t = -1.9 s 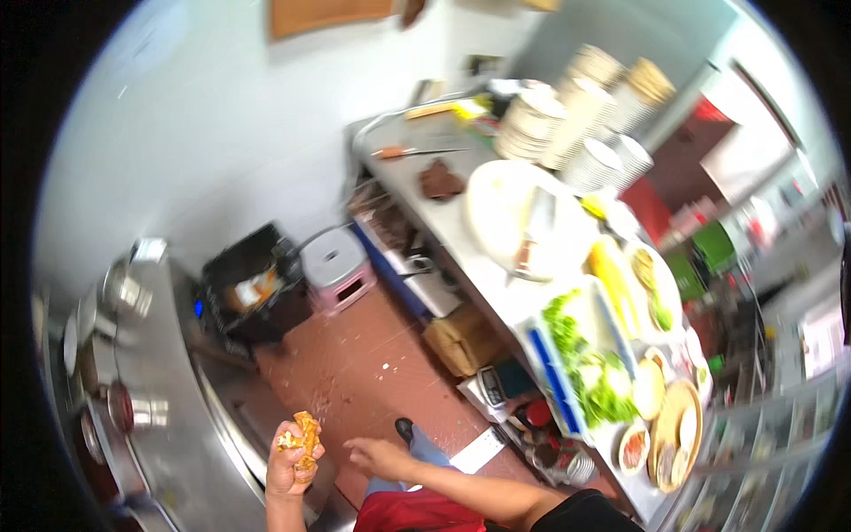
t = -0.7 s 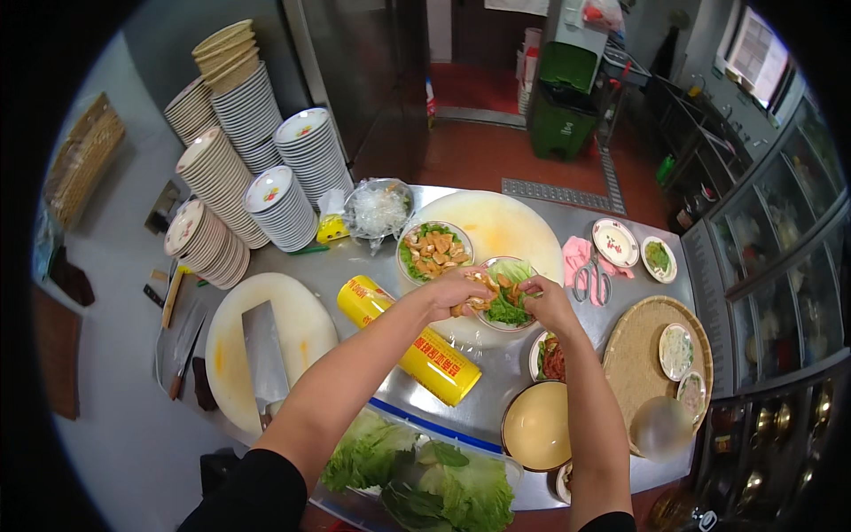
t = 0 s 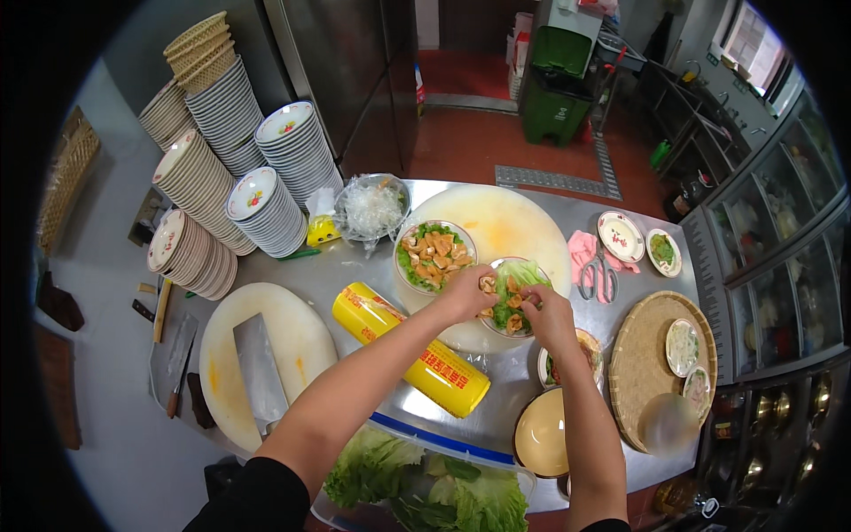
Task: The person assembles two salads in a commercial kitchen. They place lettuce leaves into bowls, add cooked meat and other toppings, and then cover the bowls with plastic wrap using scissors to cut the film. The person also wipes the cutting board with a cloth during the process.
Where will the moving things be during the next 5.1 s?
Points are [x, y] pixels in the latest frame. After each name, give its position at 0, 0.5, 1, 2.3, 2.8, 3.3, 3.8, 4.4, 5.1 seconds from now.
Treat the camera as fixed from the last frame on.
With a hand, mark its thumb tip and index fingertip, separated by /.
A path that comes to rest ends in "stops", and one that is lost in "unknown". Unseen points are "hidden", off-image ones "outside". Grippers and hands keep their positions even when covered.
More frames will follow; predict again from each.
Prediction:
handful of orange-brown meat pieces: [503, 298] [514, 298] [518, 300] [543, 303] stops
left hand: [499, 301]/[495, 280] [489, 307]/[497, 273] [476, 278]/[483, 262] [499, 278]/[491, 269] [493, 286]/[478, 276] [499, 281]/[491, 273] [538, 259]/[533, 259] [513, 244]/[509, 235] [543, 299]/[545, 262]
right hand: [525, 305]/[526, 292] [522, 314]/[527, 295] [527, 300]/[532, 280] [555, 288]/[553, 283] [518, 278]/[508, 269] [547, 275]/[541, 267] [540, 266]/[535, 258] [525, 265]/[527, 265] [538, 282]/[537, 276]

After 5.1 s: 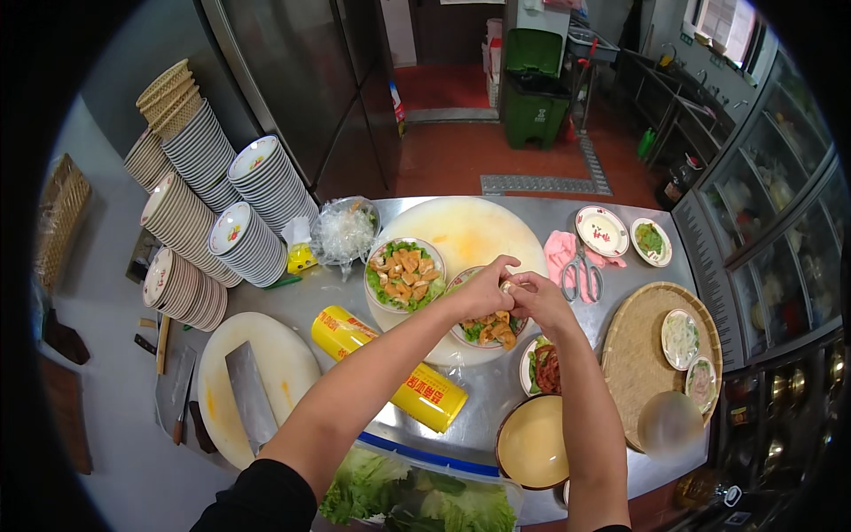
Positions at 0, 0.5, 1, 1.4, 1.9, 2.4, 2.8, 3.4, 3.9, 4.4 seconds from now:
gray kitchen scissors: [580, 270] [580, 270] [580, 270] [580, 270] [580, 270] [577, 267] [577, 266] [586, 348] [522, 373] [520, 363]
left hand: [516, 307]/[517, 268] [494, 282]/[496, 269] [494, 287]/[491, 277] [515, 317]/[518, 309] [510, 311]/[512, 301] [493, 300]/[488, 299] [494, 307]/[488, 305] [493, 297]/[494, 302] [500, 309]/[502, 311] [500, 312]/[499, 313]
right hand: [511, 290]/[510, 283] [519, 288]/[521, 285] [510, 339]/[510, 325] [533, 317]/[528, 316] [525, 315]/[531, 301] [575, 271]/[584, 267] [571, 273]/[586, 261] [573, 363]/[567, 346] [517, 357]/[505, 374] [512, 348]/[506, 370]

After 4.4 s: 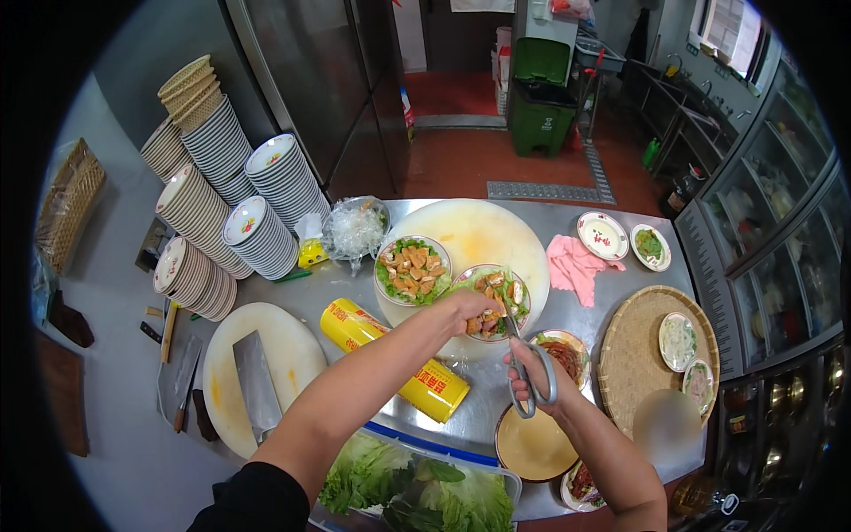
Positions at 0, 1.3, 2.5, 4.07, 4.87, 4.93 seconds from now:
gray kitchen scissors: [521, 354] [577, 294] stops
left hand: [503, 309]/[502, 310] [461, 295]/[461, 281] [480, 278]/[477, 273] [475, 295]/[481, 278] [497, 284]/[500, 278] [495, 282]/[497, 274]
right hand: [513, 340]/[507, 363] [581, 302]/[588, 296] [490, 301]/[496, 301] [531, 294]/[531, 280] [519, 278]/[514, 263] [511, 279]/[506, 266]

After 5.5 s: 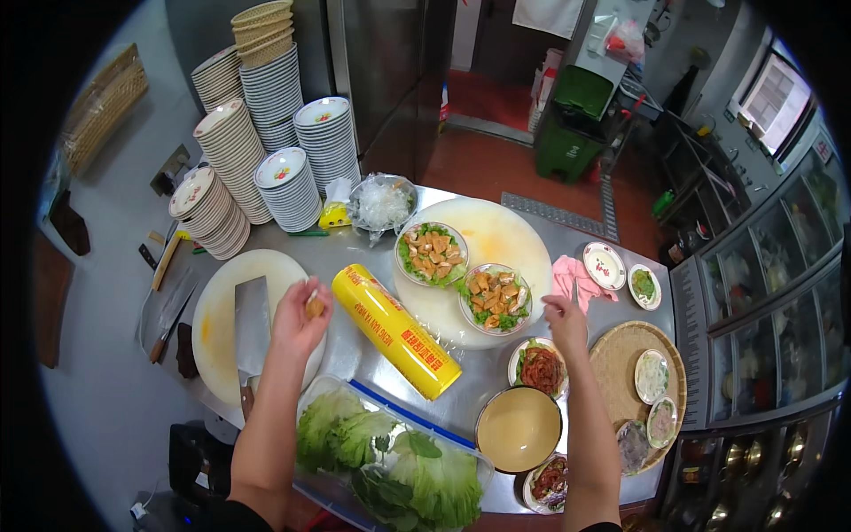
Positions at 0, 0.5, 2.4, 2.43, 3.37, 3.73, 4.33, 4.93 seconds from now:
stainless steel fridge door: hidden hidden outside outside outside [243, 525] outside outside
left hand: [306, 282]/[315, 284] [293, 383]/[299, 386] outside outside outside outside outside outside
right hand: [545, 308]/[542, 300] [503, 314]/[504, 309] outside [351, 531]/outside outside [257, 503]/[243, 485] outside outside/[345, 531]

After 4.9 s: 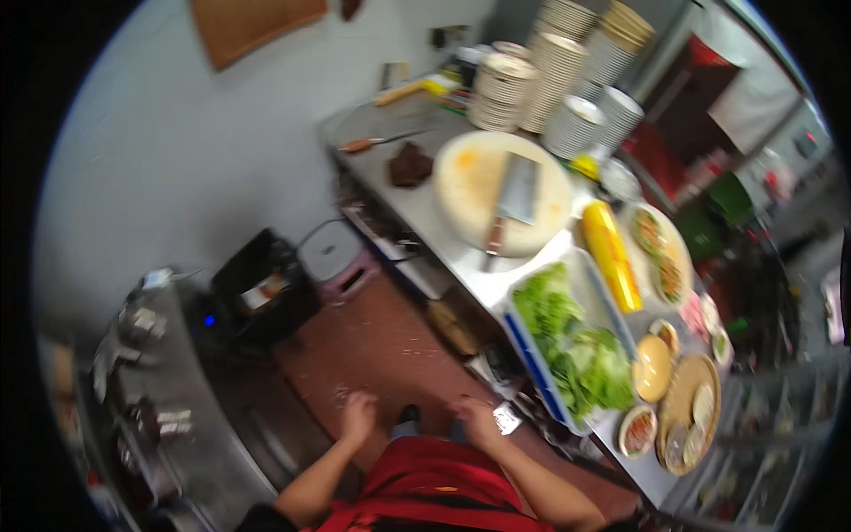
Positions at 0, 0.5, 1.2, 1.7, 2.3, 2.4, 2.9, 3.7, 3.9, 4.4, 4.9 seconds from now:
dark brown wiping cloth: [410, 165] [410, 165] [391, 183] [282, 372] [277, 304] [281, 304] [276, 307] [294, 183] [350, 117] [424, 173] [484, 129]
narrow cleaver with light wooden handle: [394, 134] [394, 134] [394, 134] [399, 134] [411, 114] [404, 98] [346, 93] stops
large cleaver with dark wooden handle: [516, 193] [516, 193] [516, 193] [516, 193] [516, 193] [516, 193] [516, 193] [516, 193] [521, 192] [522, 210] [522, 208]
left hand: [369, 406]/[373, 400] [414, 344]/[412, 323] [412, 207]/[408, 203] [278, 367]/[282, 372] [276, 306]/[283, 313] [281, 306]/[288, 312] [277, 312]/[285, 313] [298, 199]/[296, 199] [350, 135]/[351, 127] [419, 209]/[427, 205] [485, 141]/[490, 130]
right hand: [464, 413]/[452, 406] [530, 487]/[531, 490] [441, 377]/[441, 381] [374, 149]/[380, 164] [426, 144]/[430, 141] [441, 112]/[436, 101] [355, 73]/[361, 73] [427, 72]/[416, 61] [486, 194]/[486, 183] [430, 333]/[439, 322] [482, 253]/[505, 250]

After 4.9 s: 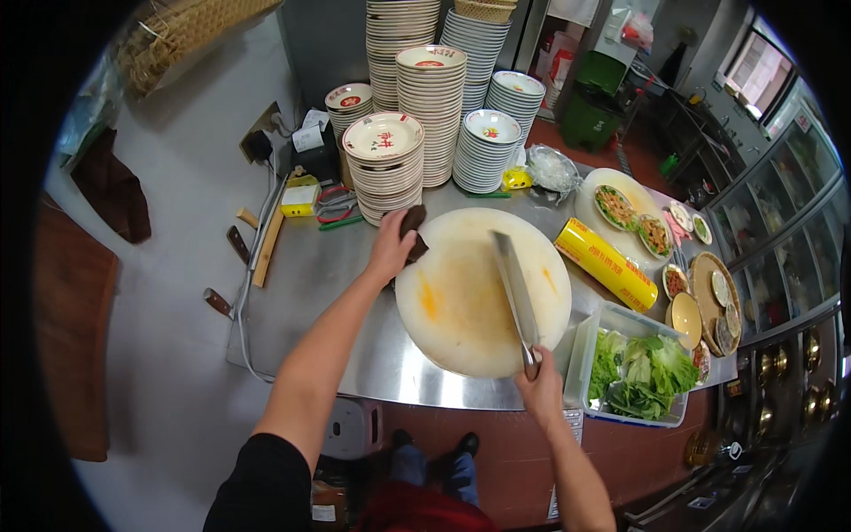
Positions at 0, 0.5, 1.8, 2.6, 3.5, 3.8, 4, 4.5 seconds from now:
dark brown wiping cloth: [414, 234] [483, 436] [315, 301] [374, 242] [491, 394] [540, 380] [565, 362] [573, 309]
large cleaver with dark wooden handle: [516, 293] [637, 327] [512, 285] stops
clear plastic tub of lettuce: [632, 367] [632, 367] [632, 367] [632, 367] [626, 369] [623, 402] [633, 460] [636, 493]
left hand: [418, 239]/[411, 220] [474, 428]/[492, 419] [315, 308]/[310, 289] [382, 252]/[380, 233] [495, 420]/[507, 393] [541, 400]/[546, 368] [568, 367]/[563, 335] [587, 300]/[579, 285]
right hand: [523, 375]/[537, 351] [594, 413]/[610, 394] [525, 359]/[526, 329] [526, 353]/[529, 330] [636, 416]/[628, 423] [634, 451]/[629, 448] [640, 505]/[635, 500] outside

